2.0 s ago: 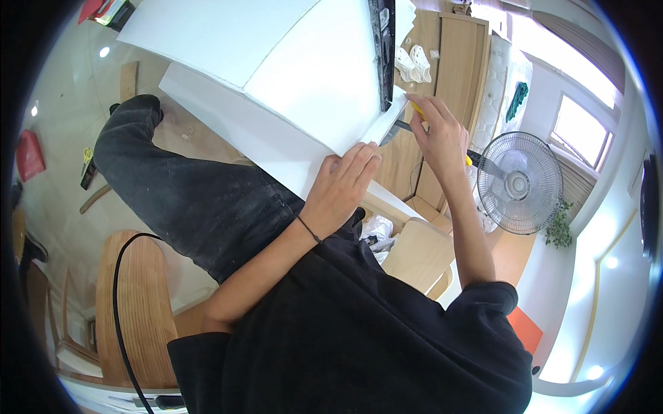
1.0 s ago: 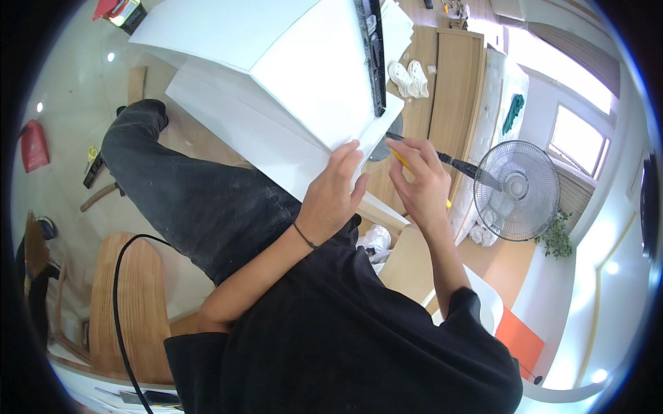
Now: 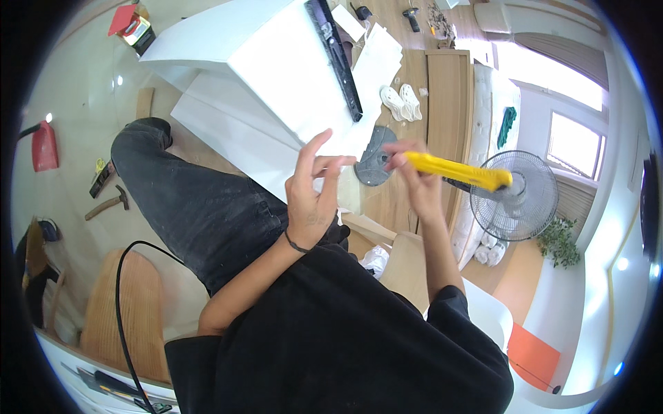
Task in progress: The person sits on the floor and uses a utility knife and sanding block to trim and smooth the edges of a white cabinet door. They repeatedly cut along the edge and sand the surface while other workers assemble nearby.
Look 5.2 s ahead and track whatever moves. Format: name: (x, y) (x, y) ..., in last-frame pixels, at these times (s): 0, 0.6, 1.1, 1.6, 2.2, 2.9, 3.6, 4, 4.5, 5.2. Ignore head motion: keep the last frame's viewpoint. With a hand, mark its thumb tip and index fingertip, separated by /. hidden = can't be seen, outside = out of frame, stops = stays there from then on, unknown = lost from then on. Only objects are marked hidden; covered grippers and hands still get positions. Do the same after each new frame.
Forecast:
yellow utility knife: (454, 171) (425, 117) (421, 119) (412, 124) (416, 119) (411, 131) (404, 140) (393, 157) (409, 136) (408, 139)
white drawer with black slide rail: (267, 88) (268, 94) (269, 99) (270, 101) stops
left hand: (344, 164)/(332, 135) (337, 188)/(344, 162) (338, 183)/(344, 158) stops
right hand: (389, 156)/(385, 143) (383, 110)/(385, 102) (390, 115)/(388, 104) (387, 115)/(384, 104) (388, 114)/(385, 103) (388, 122)/(383, 113) (383, 134)/(376, 119) (377, 143)/(369, 129) (387, 128)/(382, 115) (386, 129)/(381, 116)

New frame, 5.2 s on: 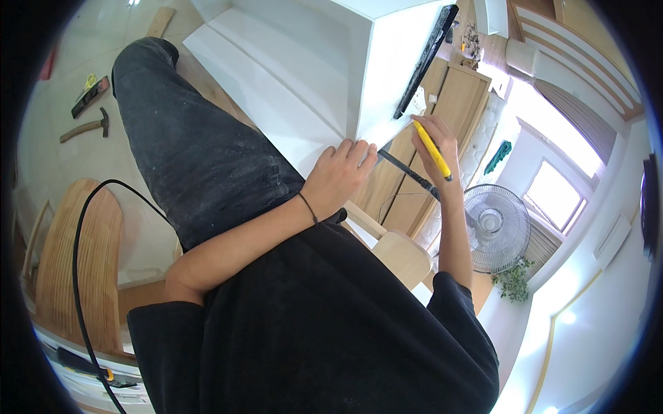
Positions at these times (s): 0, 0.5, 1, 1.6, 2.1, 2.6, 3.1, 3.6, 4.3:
yellow utility knife: (432, 149) (435, 143) (434, 144) (432, 147) (429, 153) (415, 168) (412, 167) (425, 155) (418, 160)
right hand: (415, 132)/(414, 118) (415, 127)/(414, 114) (414, 130)/(414, 116) (412, 134)/(410, 121) (405, 139)/(404, 126) (396, 148)/(394, 133) (395, 149)/(393, 132) (408, 137)/(407, 122) (399, 142)/(399, 127)

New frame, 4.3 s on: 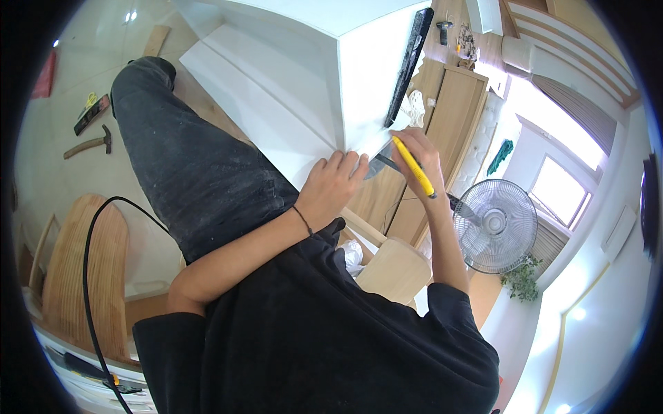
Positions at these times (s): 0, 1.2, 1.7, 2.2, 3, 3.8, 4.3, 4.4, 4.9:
yellow utility knife: (412, 166) (415, 168) (423, 157) (400, 179) (325, 265) (415, 136) (386, 178) (392, 183) (427, 176)
left hand: (349, 181)/(364, 156) (339, 180)/(359, 156) (337, 181)/(356, 155) (315, 199)/(312, 178) (298, 185)/(300, 171) (334, 184)/(362, 150) (333, 187)/(365, 152) (333, 186)/(364, 152) (362, 160)/(366, 139)
right hand: (393, 149)/(391, 134) (397, 140)/(398, 128) (403, 132)/(406, 120) (381, 151)/(383, 139) (307, 231)/(302, 219) (403, 126)/(404, 115) (374, 161)/(375, 147) (379, 160)/(379, 146) (408, 141)/(414, 133)

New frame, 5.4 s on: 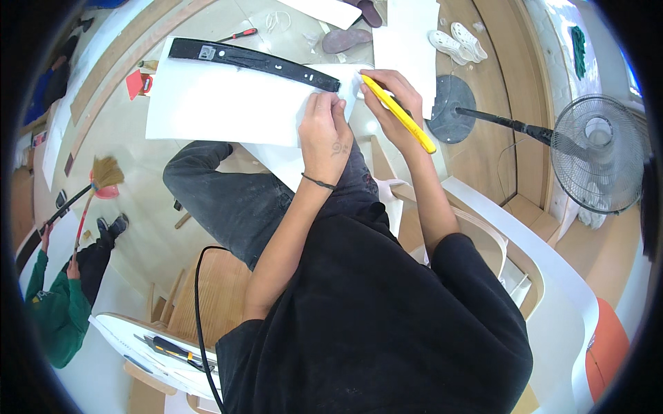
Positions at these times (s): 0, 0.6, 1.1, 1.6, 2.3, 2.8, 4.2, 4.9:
yellow utility knife: (398, 113) (386, 104) (386, 103) (388, 106) (381, 127) (362, 172) (412, 90) (221, 369)
white drawer with black slide rail: (257, 106) (255, 111) (256, 111) (257, 109) (259, 105) (259, 99) (254, 100) (234, 82)
left hand: (339, 103)/(336, 104) (309, 188)/(299, 196) (318, 199)/(301, 193) (316, 200)/(300, 191) (317, 199)/(302, 190) (316, 195)/(301, 187) (336, 140)/(328, 138) (354, 121)/(345, 110)
right hand: (362, 91)/(363, 76) (358, 85)/(354, 66) (364, 86)/(356, 65) (362, 92)/(354, 69) (368, 106)/(350, 85) (352, 148)/(337, 129) (382, 70)/(377, 58) (221, 355)/(204, 352)

